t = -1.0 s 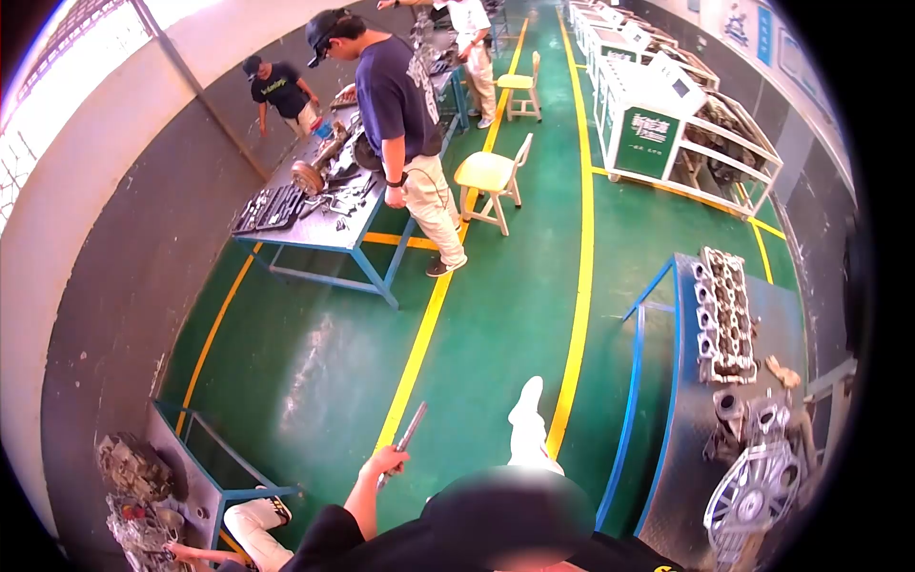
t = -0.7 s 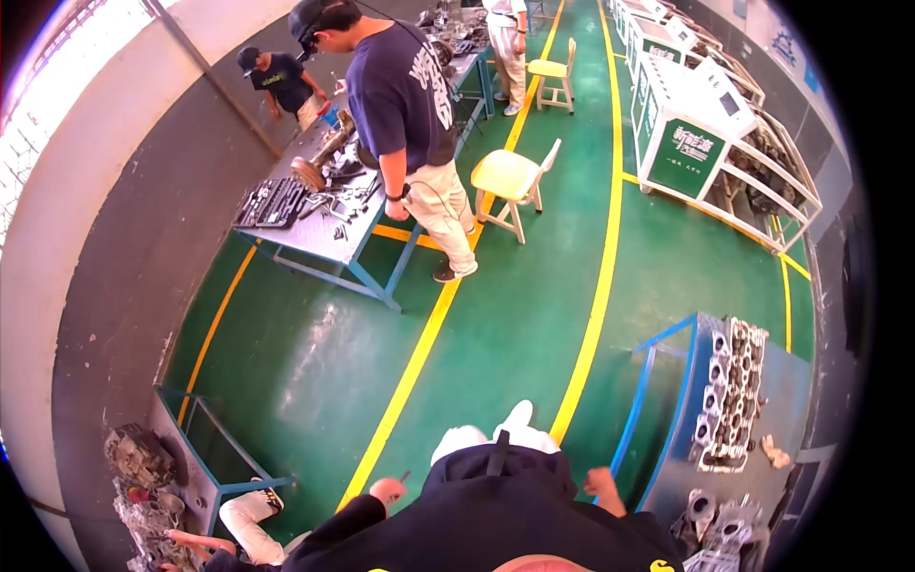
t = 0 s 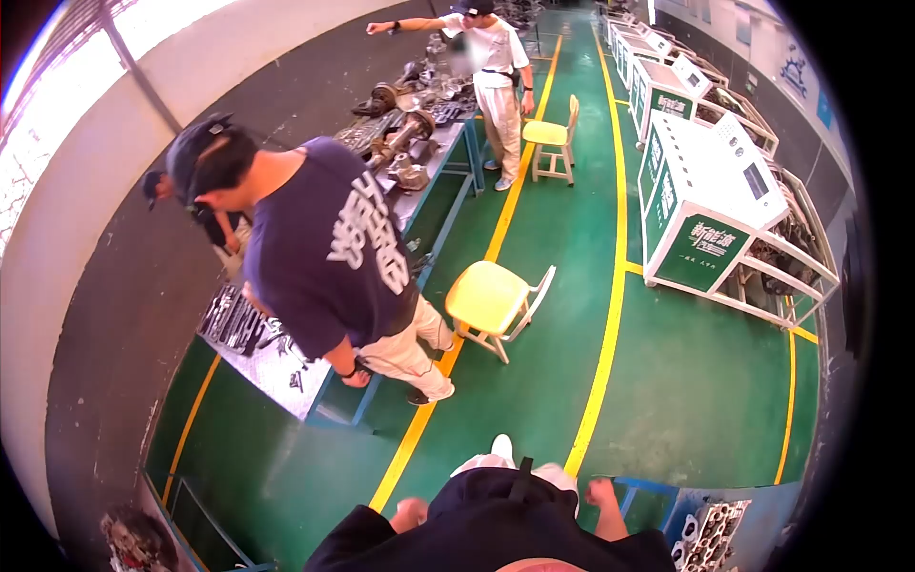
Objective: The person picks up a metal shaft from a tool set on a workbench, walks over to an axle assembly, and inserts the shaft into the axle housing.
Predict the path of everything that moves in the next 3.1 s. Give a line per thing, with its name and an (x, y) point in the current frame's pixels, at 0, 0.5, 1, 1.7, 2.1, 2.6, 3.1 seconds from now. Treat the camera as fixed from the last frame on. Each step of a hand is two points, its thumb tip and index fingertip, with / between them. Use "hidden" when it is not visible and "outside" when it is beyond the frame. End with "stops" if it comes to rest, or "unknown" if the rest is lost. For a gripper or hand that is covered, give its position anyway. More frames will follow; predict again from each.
slim metal shaft: (424, 476) (474, 331) (493, 251) (508, 174) (508, 109) (487, 76) (478, 77)
left hand: (426, 515)/(422, 516) (475, 342)/(466, 349) (502, 353)/(493, 366) (515, 182)/(514, 188) (514, 115)/(515, 119) (494, 82)/(494, 83) (486, 84)/(486, 85)
right hand: (591, 481)/(588, 485) (637, 428)/(635, 428) (650, 236)/(649, 239) (619, 190)/(619, 192) (603, 171)/(604, 176) (569, 142)/(571, 145) (559, 126)/(562, 129)

